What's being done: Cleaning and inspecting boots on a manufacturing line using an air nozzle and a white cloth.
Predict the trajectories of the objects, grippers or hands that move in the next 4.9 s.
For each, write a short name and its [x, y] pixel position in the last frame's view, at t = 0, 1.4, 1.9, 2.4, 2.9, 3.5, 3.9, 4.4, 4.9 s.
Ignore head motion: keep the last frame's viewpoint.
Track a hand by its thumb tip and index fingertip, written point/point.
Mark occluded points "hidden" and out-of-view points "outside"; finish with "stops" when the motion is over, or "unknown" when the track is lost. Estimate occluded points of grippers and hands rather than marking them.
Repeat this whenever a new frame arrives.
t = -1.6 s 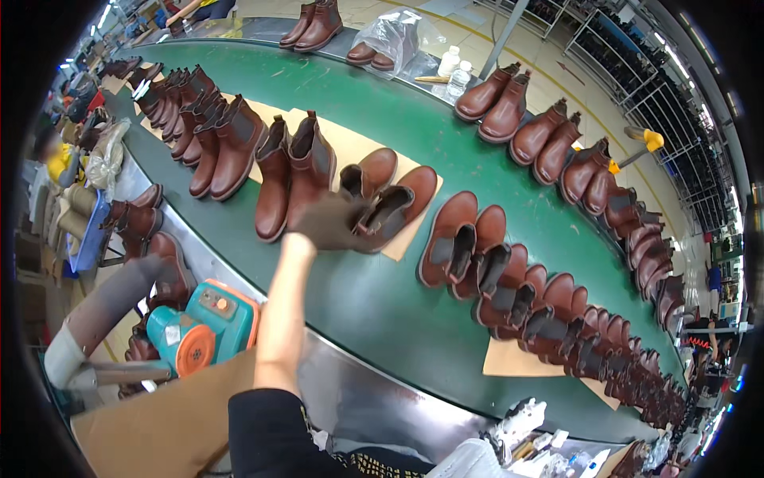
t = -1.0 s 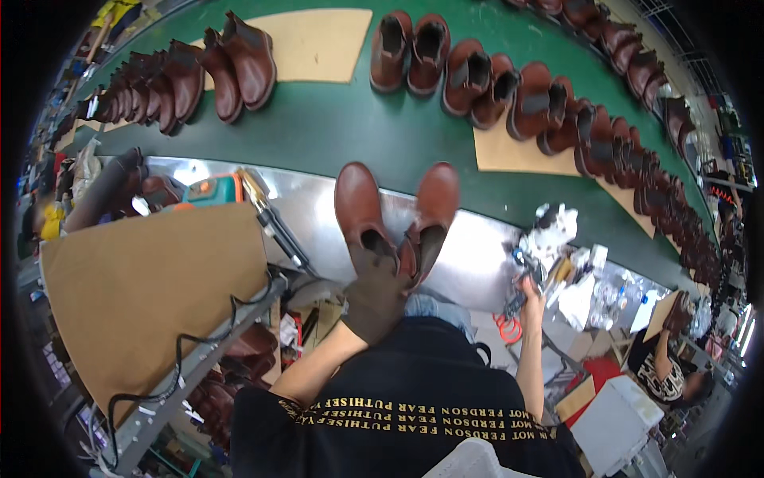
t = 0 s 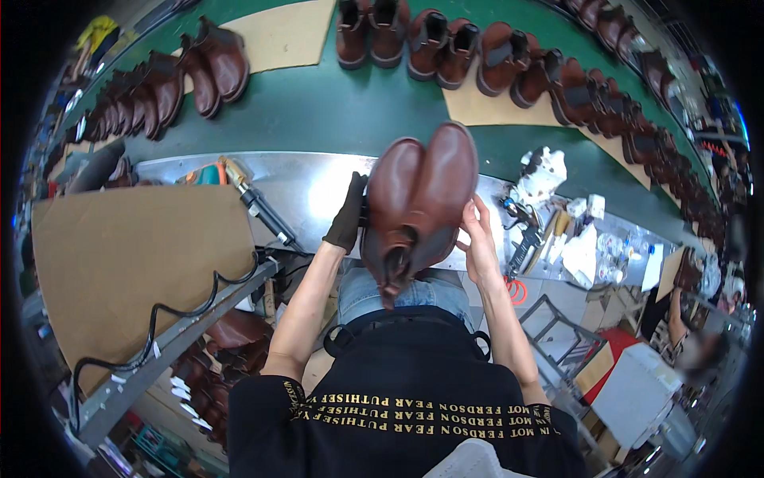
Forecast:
brown leather ankle boot: [393, 215] [409, 205] [413, 205] [414, 206] [416, 211] [414, 207] [409, 205] [412, 208] [418, 203]
brown leather ankle boot: [439, 197] [460, 213] [463, 209] [452, 229] [461, 215] [463, 213] [458, 211] [460, 211] [459, 188]
spray gun with white-wrapped cup: [530, 206] [530, 206] [526, 201] [494, 170] [522, 163] [544, 203] [544, 201] [539, 193] [524, 186]
left hand: [356, 175]/[377, 185] [408, 137]/[421, 141] [421, 156]/[432, 151] [425, 152]/[441, 151] [424, 160]/[440, 158] [414, 161]/[428, 161] [418, 167]/[429, 166] [415, 160]/[430, 161] [421, 155]/[432, 150]
right hand: [474, 203]/[471, 199] [452, 189]/[497, 163] [511, 233]/[512, 233] [475, 250]/[483, 221] [491, 237]/[498, 243] [501, 267]/[510, 281] [498, 260]/[504, 272] [495, 257]/[500, 250] [475, 258]/[496, 227]

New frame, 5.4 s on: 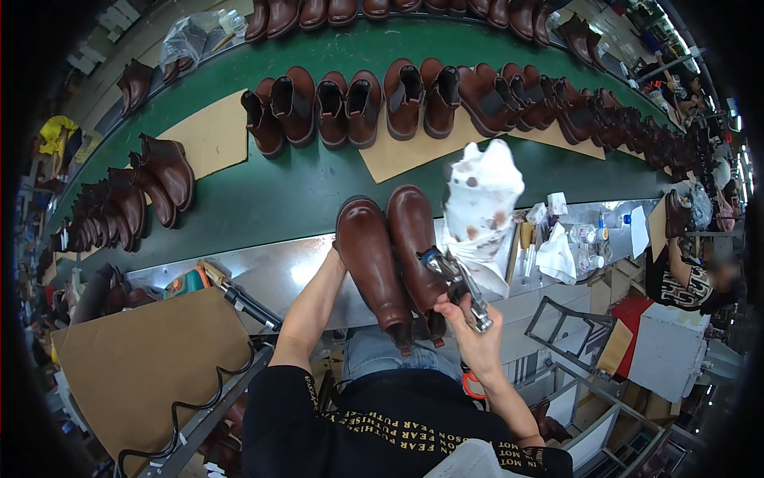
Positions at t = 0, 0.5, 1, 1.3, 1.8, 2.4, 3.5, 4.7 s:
spray gun with white-wrapped cup: [473, 234] [518, 232] [513, 233] [490, 221] [515, 237] [476, 231] [484, 217] [471, 209]
right hand: [441, 305]/[447, 304] [487, 298]/[497, 312] [477, 305]/[486, 298] [465, 290]/[476, 269] [482, 293]/[486, 305] [461, 303]/[473, 277] [465, 280]/[470, 294] [453, 284]/[467, 258]

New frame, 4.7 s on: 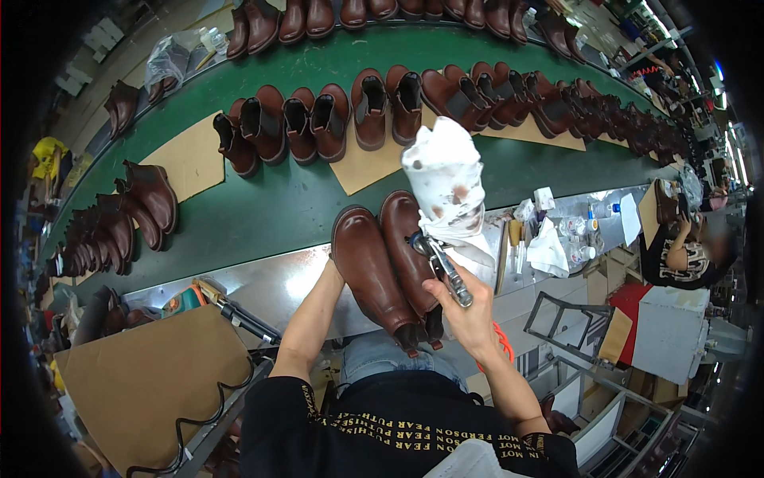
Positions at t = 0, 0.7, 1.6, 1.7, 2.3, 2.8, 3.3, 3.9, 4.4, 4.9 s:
brown leather ankle boot: [371, 274] [368, 286] [366, 295] [373, 286] [380, 260] [387, 266] [390, 256] [383, 252] [386, 252] [366, 275]
brown leather ankle boot: [407, 253] [410, 274] [408, 279] [417, 270] [426, 242] [434, 248] [434, 243] [427, 237] [430, 237] [410, 263]
spray gun with white-wrapped cup: [444, 213] [479, 222] [473, 226] [478, 224] [522, 266] [534, 260] [503, 258] [499, 240] [508, 242] [506, 219]
left hand: [363, 238]/[372, 229] [340, 243]/[352, 237] [421, 305]/[382, 277] [419, 311]/[382, 273] [449, 285]/[401, 249] [434, 301]/[394, 249] [396, 289]/[393, 231] [370, 281]/[392, 234] [395, 279]/[397, 238] [414, 301]/[379, 267]
right hand: [432, 289]/[446, 262] [460, 262]/[473, 276] [470, 282]/[475, 283] [469, 271]/[480, 268] [517, 330]/[518, 306] [520, 322]/[525, 307] [501, 325]/[508, 293] [485, 326]/[494, 290] [485, 330]/[494, 293] [474, 284]/[476, 270]

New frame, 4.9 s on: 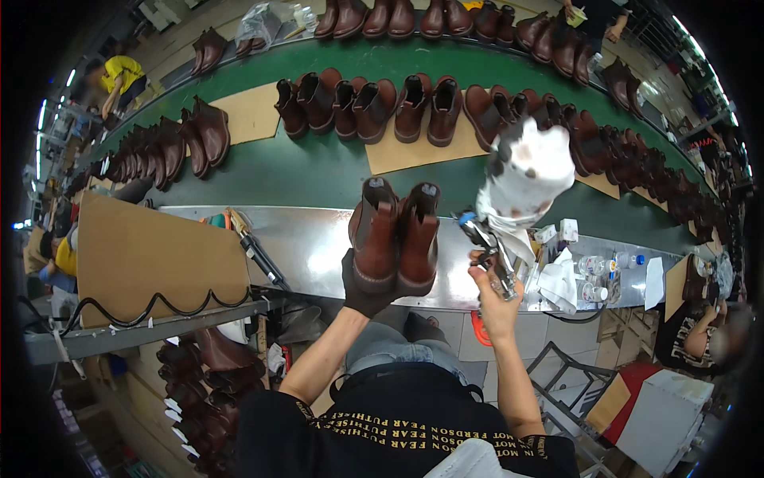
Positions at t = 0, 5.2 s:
spray gun with white-wrapped cup: [511, 209] [453, 163]
right hand: [469, 269]/[475, 257] [413, 251]/[429, 217]

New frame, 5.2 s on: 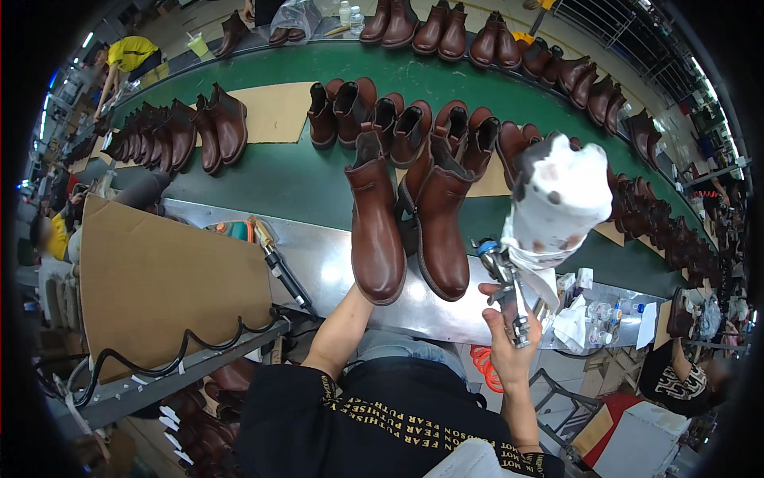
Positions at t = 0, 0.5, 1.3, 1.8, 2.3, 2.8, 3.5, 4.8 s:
brown leather ankle boot: hidden hidden [438, 257] [469, 250] [442, 261] [448, 245] [481, 249] [467, 285]
spray gun with white-wrapped cup: [537, 239] [523, 278] [538, 283] stops
white cloth: [571, 324] [571, 324] [571, 324] [571, 324] [571, 324] [567, 321] [573, 360] [555, 356]
right hand: [482, 311]/[498, 280] [500, 303]/[502, 314] [442, 291]/[438, 269] [477, 281]/[464, 270] [459, 293]/[444, 285] [568, 311]/[575, 310] [579, 361]/[576, 363] [575, 344]/[583, 335]

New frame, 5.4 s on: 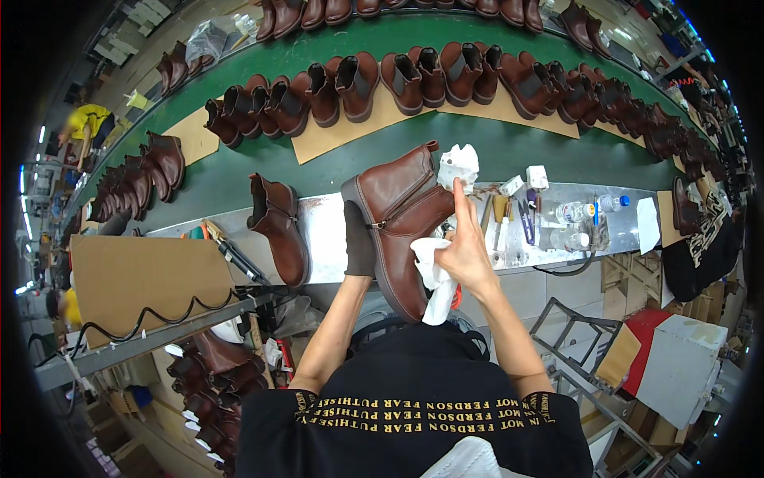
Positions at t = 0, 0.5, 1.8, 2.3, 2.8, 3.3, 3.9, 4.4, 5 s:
brown leather ankle boot: [400, 229] [399, 232] [405, 236] [408, 238] [385, 231] [380, 220] [377, 231] [398, 242] [399, 239]
white cloth: [434, 275] [446, 256] [446, 257] [445, 258] [541, 268] [562, 257] [567, 257] [424, 244] [437, 212]
left hand: [346, 203]/[373, 189] [350, 206]/[378, 194] [359, 208]/[385, 199] [360, 208]/[384, 199] [339, 208]/[371, 195] [373, 210]/[395, 213] [376, 227]/[401, 223] [365, 208]/[397, 201] [361, 210]/[396, 204]
right hand: [431, 248]/[461, 180] [444, 230]/[450, 187] [441, 232]/[449, 197] [440, 234]/[449, 199] [570, 248]/[567, 239] [583, 238]/[576, 236] [580, 240]/[580, 230] [419, 225]/[430, 161] [449, 194]/[453, 164]

